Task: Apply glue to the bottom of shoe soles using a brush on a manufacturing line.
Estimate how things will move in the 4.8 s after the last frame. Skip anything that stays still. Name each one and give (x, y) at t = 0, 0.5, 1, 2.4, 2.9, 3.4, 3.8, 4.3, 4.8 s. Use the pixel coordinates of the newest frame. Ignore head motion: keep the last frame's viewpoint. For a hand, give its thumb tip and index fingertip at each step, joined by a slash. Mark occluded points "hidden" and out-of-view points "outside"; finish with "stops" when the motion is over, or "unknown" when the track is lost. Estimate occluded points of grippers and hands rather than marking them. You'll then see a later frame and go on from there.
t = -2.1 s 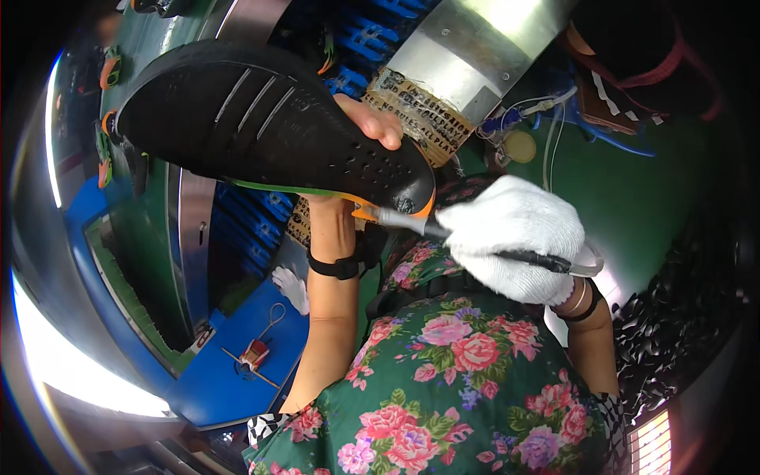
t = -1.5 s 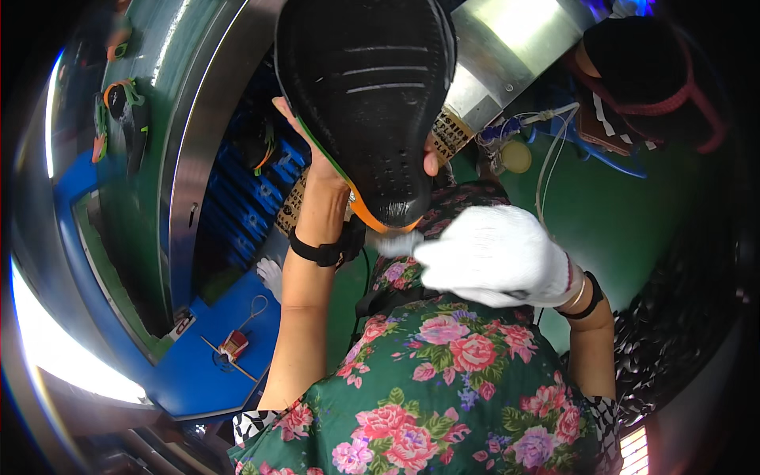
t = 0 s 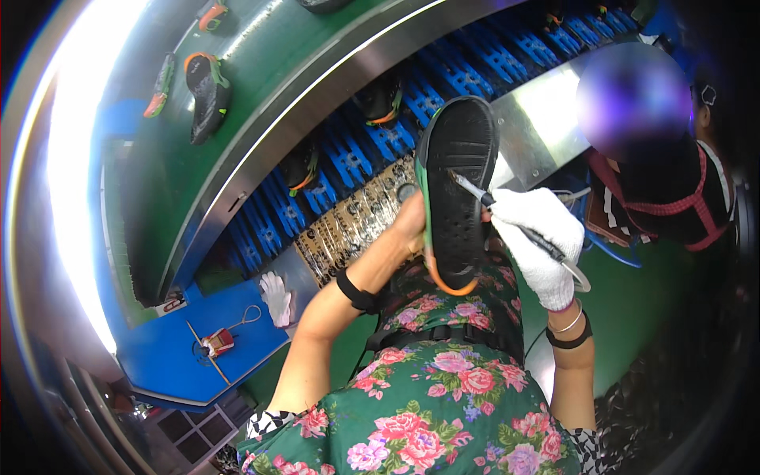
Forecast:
black shoe sole with orange and green trim: (457, 190) (461, 198) (447, 187) (420, 149) (408, 147) (419, 133) (438, 142) (476, 167) (504, 191)
black-handled glue brush with feed tube: (493, 202) (495, 212) (484, 192) (474, 216) (452, 262) (458, 257) (449, 278) (447, 289) (464, 261)
left hand: (441, 175)/(473, 186) (413, 173)/(461, 176) (413, 174)/(483, 173) (390, 151)/(472, 138) (377, 146)/(451, 127) (366, 142)/(474, 138) (375, 139)/(474, 141) (415, 143)/(467, 154) (447, 158)/(479, 175)
right hand: (504, 223)/(505, 211) (505, 229)/(507, 222) (498, 227)/(496, 212) (476, 256)/(474, 240) (461, 286)/(459, 271) (461, 291)/(457, 277) (458, 308)/(451, 295) (463, 314)/(456, 297) (471, 301)/(456, 292)

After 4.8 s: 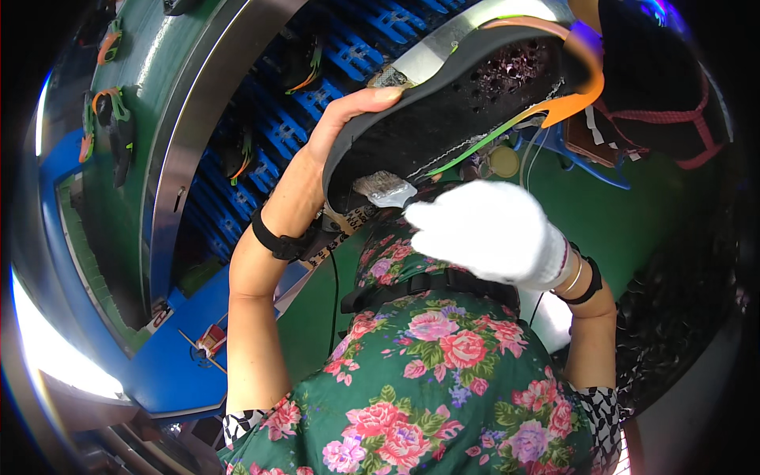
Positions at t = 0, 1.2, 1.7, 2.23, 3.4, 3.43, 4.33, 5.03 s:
black shoe sole with orange and green trim: (457, 113) (393, 102) (386, 98) (378, 109) (337, 155) (337, 154) (317, 205) (317, 205)
black-handled glue brush with feed tube: (422, 204) (430, 191) (498, 187) (504, 201) (512, 191) (511, 188) (479, 153) (534, 135)
left hand: (379, 87)/(424, 100) (339, 103)/(400, 93) (337, 130)/(374, 102) (324, 143)/(374, 112) (293, 171)/(381, 157) (298, 172)/(382, 159) (352, 41)/(359, 23) unknown
right hand: (440, 250)/(418, 243) (442, 219)/(428, 204) (518, 196)/(519, 186) (518, 209)/(526, 196) (523, 198)/(528, 181) (523, 195)/(529, 178) (492, 154)/(491, 142) (545, 142)/(547, 129)

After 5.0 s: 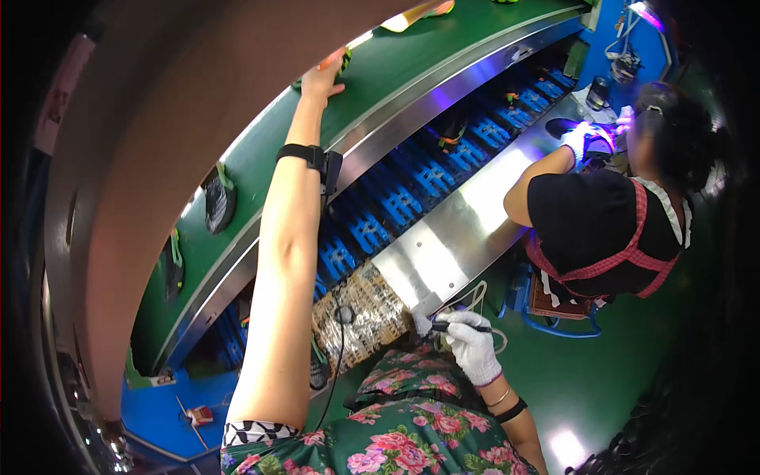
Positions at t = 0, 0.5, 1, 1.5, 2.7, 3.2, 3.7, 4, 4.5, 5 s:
black shoe sole with orange and green trim: (332, 65) (267, 226) (302, 329) (305, 333) (323, 320) (302, 313) (294, 315) (289, 312) (292, 306) (295, 304)
black-handled glue brush with feed tube: (442, 325) (430, 322) (322, 347) (300, 329) (314, 331) (318, 357) (331, 356) (336, 357) (341, 359) (348, 360)
left hand: (344, 55)/(333, 60) (295, 269)/(254, 230) (319, 347)/(329, 320) (279, 319)/(317, 298) (298, 324)/(346, 316) (273, 315)/(340, 323) (285, 317)/(332, 313) (277, 321)/(325, 309) (270, 310)/(328, 301) (280, 310)/(326, 297)
right hand: (452, 329)/(453, 320) (442, 329)/(443, 316) (337, 361)/(334, 348) (315, 351)/(303, 342) (325, 358)/(311, 347) (329, 378)/(316, 368) (346, 379)/(335, 371) (348, 378)/(341, 372) (353, 371)/(352, 364) (359, 372)/(355, 364)

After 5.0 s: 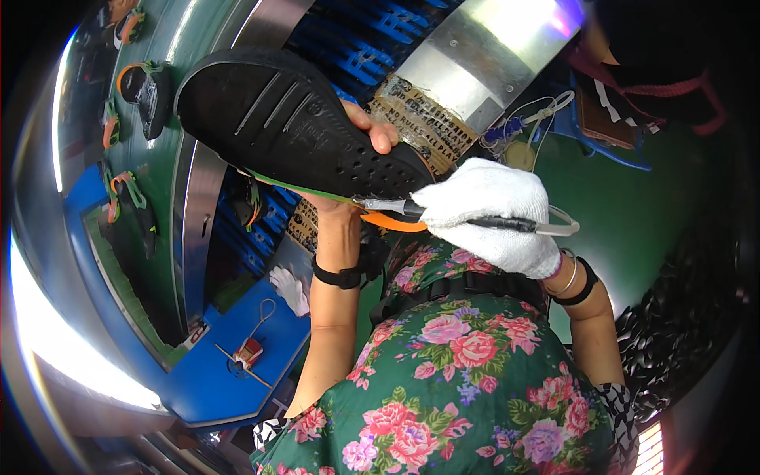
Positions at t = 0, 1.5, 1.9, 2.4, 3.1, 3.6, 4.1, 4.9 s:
black shoe sole with orange and green trim: (299, 137) (327, 94) (334, 81) (343, 74) (326, 83) (332, 74) (352, 74) (394, 74)
black-handled glue brush with feed tube: (418, 209) (451, 199) (459, 190) (457, 196) (462, 203) (468, 183) (471, 167) (472, 218)
left hand: (278, 164)/(349, 115) (243, 160)/(360, 50) (248, 135)/(387, 68) (256, 124)/(397, 64) (304, 95)/(387, 77) (273, 107)/(382, 66) (316, 81)/(406, 78) (288, 80)/(433, 49)
right hand: (441, 225)/(434, 213) (476, 229)/(475, 220) (483, 225)/(475, 211) (486, 235)/(476, 220) (489, 238)/(487, 225) (493, 218)/(491, 207) (481, 194)/(475, 177) (499, 236)/(495, 223)

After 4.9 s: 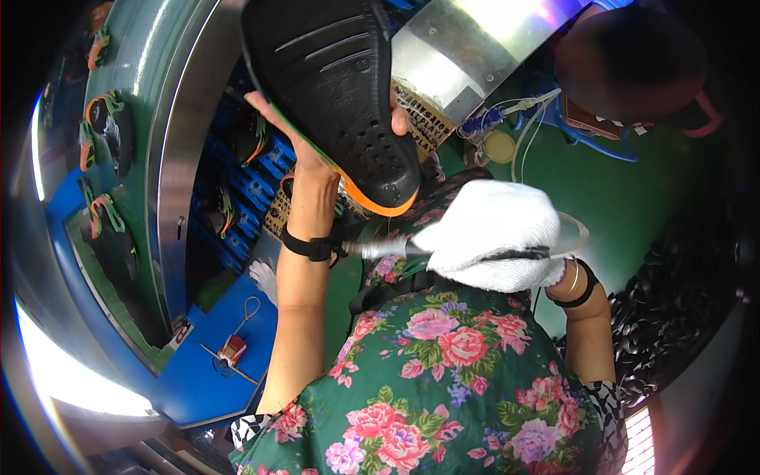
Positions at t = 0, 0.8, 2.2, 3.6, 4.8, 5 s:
black shoe sole with orange and green trim: (338, 95) (406, 113) (385, 118) (320, 75) (329, 65) (329, 66)
black-handled glue brush with feed tube: (418, 247) (419, 220) (411, 95) (399, 128) (412, 167) (411, 198)
left hand: (233, 110)/(381, 63) (328, 69)/(429, 94) (338, 123)/(419, 100) (294, 96)/(376, 41) (275, 92)/(389, 43) (271, 96)/(392, 45)
right hand: (447, 263)/(439, 255) (442, 244)/(427, 239) (445, 155)/(418, 129) (414, 186)/(391, 170) (430, 208)/(416, 192) (437, 229)/(424, 215)

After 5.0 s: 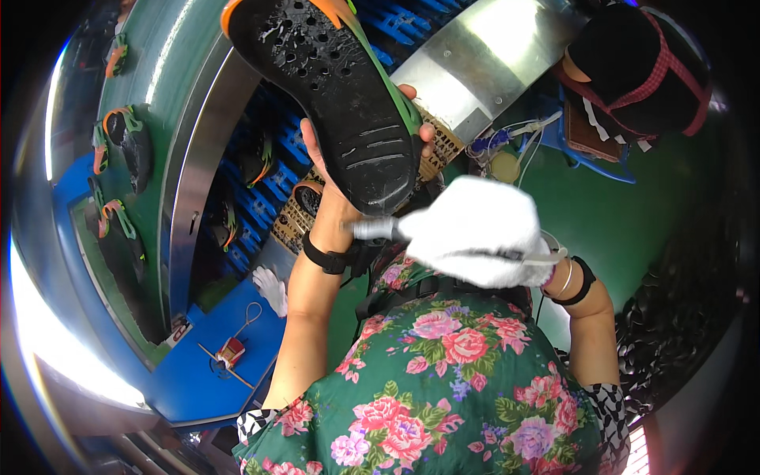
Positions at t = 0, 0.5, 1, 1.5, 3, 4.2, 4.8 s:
black shoe sole with orange and green trim: (338, 97) (388, 98) (443, 109) (426, 105) (324, 108) (328, 68) (267, 56)
black-handled glue brush with feed tube: (406, 228) (415, 242) (427, 203) (420, 202) (534, 153) (489, 137) (485, 139)
left hand: (283, 123)/(398, 79) (322, 106)/(411, 88) (353, 120)/(401, 119) (354, 116)/(401, 116) (325, 142)/(340, 75) (319, 155)/(329, 100) (218, 154)/(295, 73)
right hand: (428, 256)/(417, 245) (442, 259)/(428, 246) (452, 249)/(430, 242) (440, 249)/(425, 237) (550, 166)/(554, 141) (505, 140)/(500, 126) (501, 141)/(496, 127)

